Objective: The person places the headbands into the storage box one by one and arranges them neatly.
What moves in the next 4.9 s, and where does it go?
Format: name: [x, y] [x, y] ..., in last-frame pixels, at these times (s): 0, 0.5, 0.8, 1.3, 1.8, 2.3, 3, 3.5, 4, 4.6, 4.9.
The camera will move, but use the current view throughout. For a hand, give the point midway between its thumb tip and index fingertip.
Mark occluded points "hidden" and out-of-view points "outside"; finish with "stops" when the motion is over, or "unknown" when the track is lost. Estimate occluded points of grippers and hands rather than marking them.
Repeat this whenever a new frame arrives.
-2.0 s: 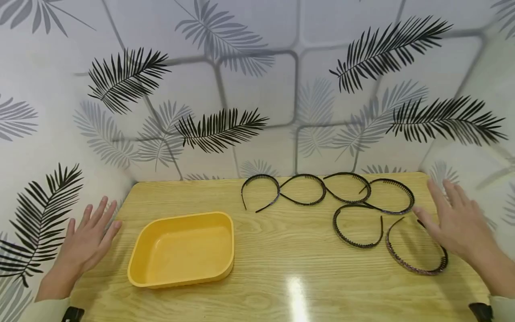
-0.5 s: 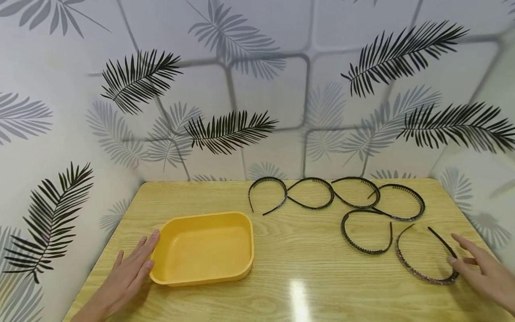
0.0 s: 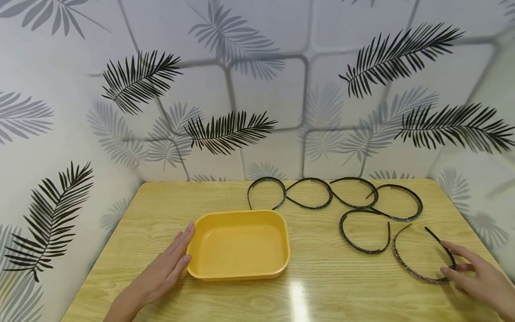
yellow plastic storage box: [239, 245] [275, 242] [286, 238] [295, 232] stops
black toothed headband with pinkish beads: [424, 254] [422, 254] [421, 253] [422, 250] [423, 252] [427, 248] [404, 236] [388, 228] [374, 216] [353, 208] [342, 205]
left hand: [199, 234] [233, 229] [244, 225] [252, 220] stops
right hand: [427, 244] [427, 249] [426, 250] [430, 248] [428, 247] [434, 242] [414, 230] [399, 221] [386, 213] [366, 205] [355, 201]

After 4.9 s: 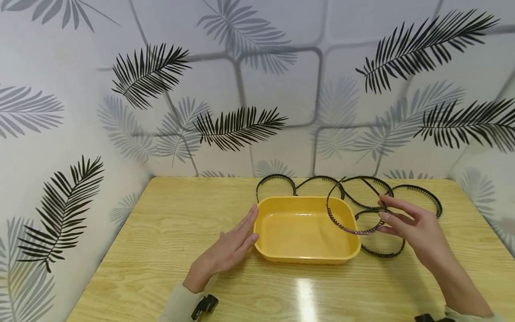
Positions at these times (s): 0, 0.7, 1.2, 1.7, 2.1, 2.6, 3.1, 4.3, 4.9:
black toothed headband with pinkish beads: [356, 207] [330, 201] [318, 207] [309, 213] [299, 218] [296, 225] [294, 230] [292, 235] [292, 235]
right hand: [371, 202] [344, 197] [332, 201] [324, 205] [316, 209] [312, 213] [308, 218] [305, 226] [305, 225]

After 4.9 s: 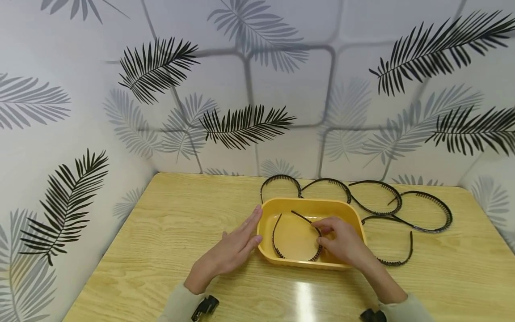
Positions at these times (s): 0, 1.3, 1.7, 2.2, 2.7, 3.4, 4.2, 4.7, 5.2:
black toothed headband: [281, 190] [281, 190] [281, 190] [281, 190] [281, 190] [280, 190] [280, 189] [278, 187] [276, 177]
right hand: [310, 228] [311, 190] [301, 175] [297, 168] [299, 175] [292, 182] [295, 177] [292, 176] [292, 167]

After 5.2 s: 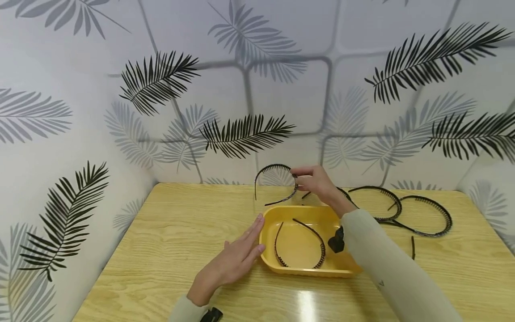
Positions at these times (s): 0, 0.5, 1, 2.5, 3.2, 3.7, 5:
black toothed headband: [276, 184] [283, 180] [291, 184] [305, 217] [302, 229] [300, 238] [299, 243]
right hand: [292, 174] [300, 172] [308, 173] [321, 204] [318, 214] [314, 220] [311, 227]

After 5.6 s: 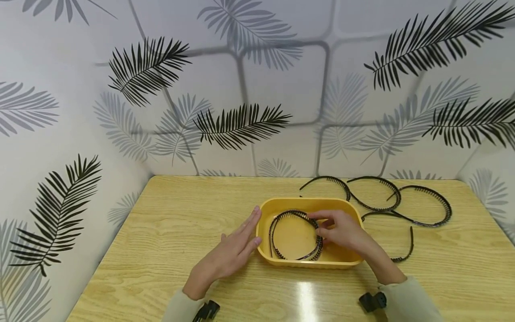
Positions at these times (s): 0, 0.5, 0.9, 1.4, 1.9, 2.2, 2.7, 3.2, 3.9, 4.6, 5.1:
right hand: [308, 220] [308, 221] [308, 223] [311, 221] [313, 215] [314, 210] [321, 203] [335, 194] [375, 182] [405, 183] [416, 190]

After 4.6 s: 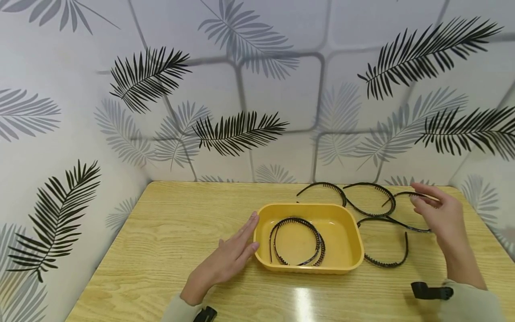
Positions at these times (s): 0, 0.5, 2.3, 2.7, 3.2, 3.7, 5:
black toothed headband with bluish beads: [415, 211] [415, 211] hidden [421, 202] [427, 195] [429, 188] [390, 186]
right hand: [399, 188] [409, 195] unknown

